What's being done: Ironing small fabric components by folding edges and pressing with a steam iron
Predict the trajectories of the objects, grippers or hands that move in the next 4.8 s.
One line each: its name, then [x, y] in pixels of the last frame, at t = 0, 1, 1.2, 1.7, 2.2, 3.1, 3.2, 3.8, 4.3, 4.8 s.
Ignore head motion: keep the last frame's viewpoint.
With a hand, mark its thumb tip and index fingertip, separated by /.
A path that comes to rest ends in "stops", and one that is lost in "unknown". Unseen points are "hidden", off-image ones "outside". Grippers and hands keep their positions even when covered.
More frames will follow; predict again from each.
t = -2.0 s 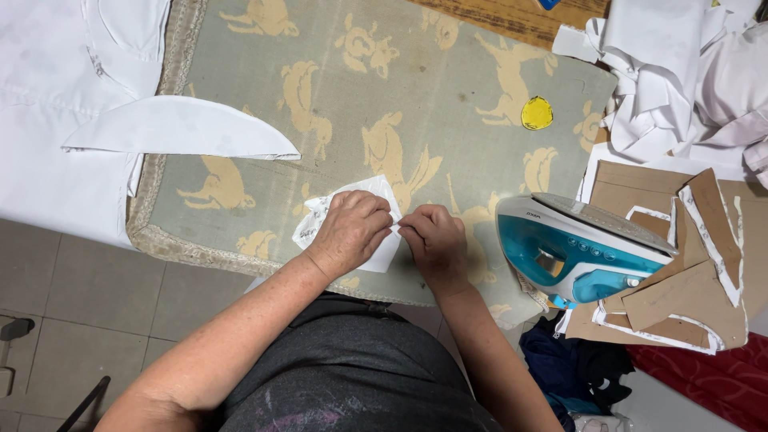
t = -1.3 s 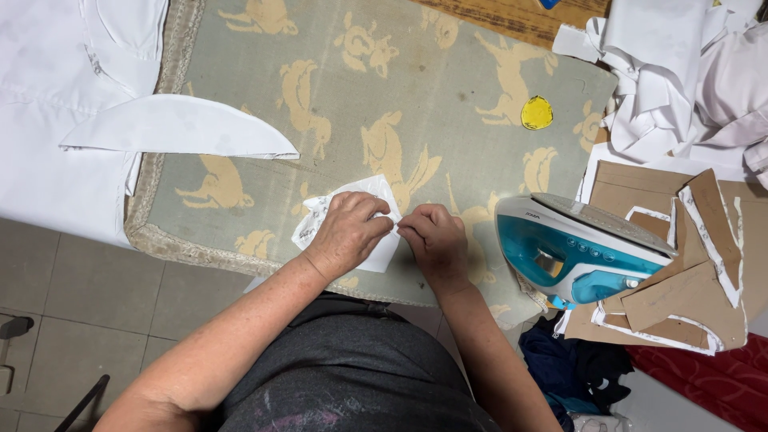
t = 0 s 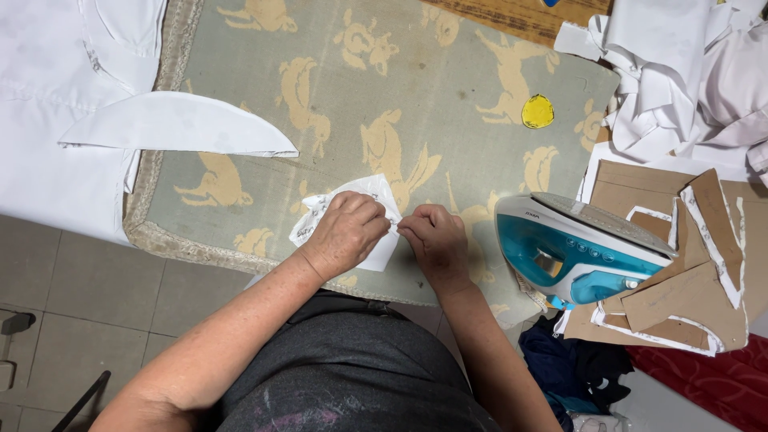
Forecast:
teal and white steam iron: [576, 250] [576, 250] [576, 250] [576, 250] [576, 250] [570, 252] [568, 249] [439, 268] [446, 249] [443, 245]
small white patterned fabric piece: [353, 223] [353, 223] [354, 222] [354, 223] [354, 224] [349, 224] [346, 226] [347, 226] [350, 227] [341, 234]
left hand: [390, 227]/[384, 226] [386, 232]/[383, 231] [387, 236]/[383, 234] [386, 236]/[384, 235] [382, 235]/[385, 233] [355, 231]/[363, 242] [355, 231]/[362, 243] [366, 232]/[367, 242] [327, 237]/[308, 221] [313, 247]/[309, 235]
right hand: [399, 227]/[402, 227] [400, 218]/[406, 224] [401, 216]/[409, 222] [404, 213]/[411, 218] [402, 220]/[412, 214] [527, 291]/[568, 278] [527, 273]/[564, 261] [423, 279]/[448, 238] [445, 265]/[450, 221] [447, 263]/[446, 220]

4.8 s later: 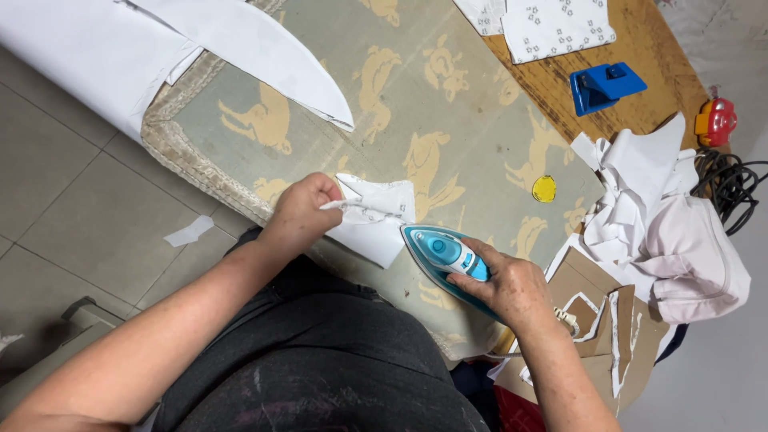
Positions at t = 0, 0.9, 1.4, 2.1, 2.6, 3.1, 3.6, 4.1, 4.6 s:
teal and white steam iron: [451, 263] [453, 262] [451, 261] [451, 255] [448, 251] [444, 246] [444, 243] stops
left hand: [340, 217]/[339, 205] [384, 212]/[380, 220] [383, 216]/[377, 225] [380, 215]/[375, 225] [377, 209]/[370, 221] [375, 216]/[371, 210] [372, 244]/[362, 254] [376, 225]/[365, 230] [365, 207]/[358, 215]
right hand: [456, 279]/[465, 242] [457, 280]/[468, 243] [458, 279]/[466, 241] [457, 275]/[465, 235] [454, 271]/[459, 230] [450, 267]/[454, 226] [452, 263]/[454, 221] stops

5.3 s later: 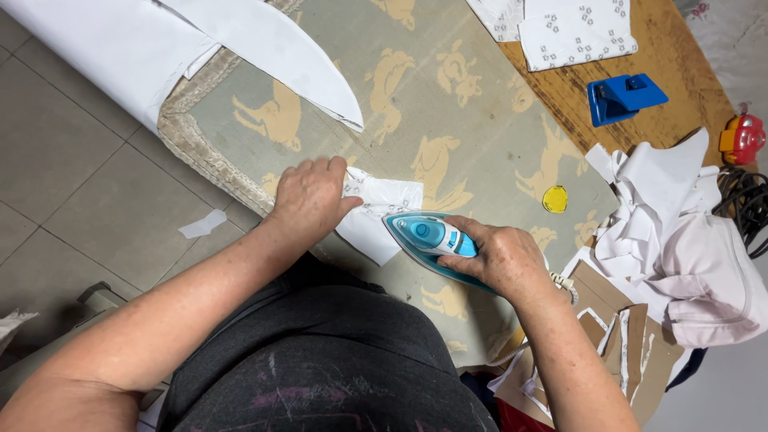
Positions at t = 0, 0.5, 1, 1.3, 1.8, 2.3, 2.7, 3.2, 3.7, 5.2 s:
left hand: [356, 200]/[338, 175] [352, 204]/[345, 187] [362, 194]/[377, 193] [368, 203]/[366, 211] [368, 204]/[363, 213] [368, 209]/[359, 218] [370, 211]/[360, 219] [371, 214]/[360, 219] [363, 210]/[361, 218] [366, 208]/[354, 201]

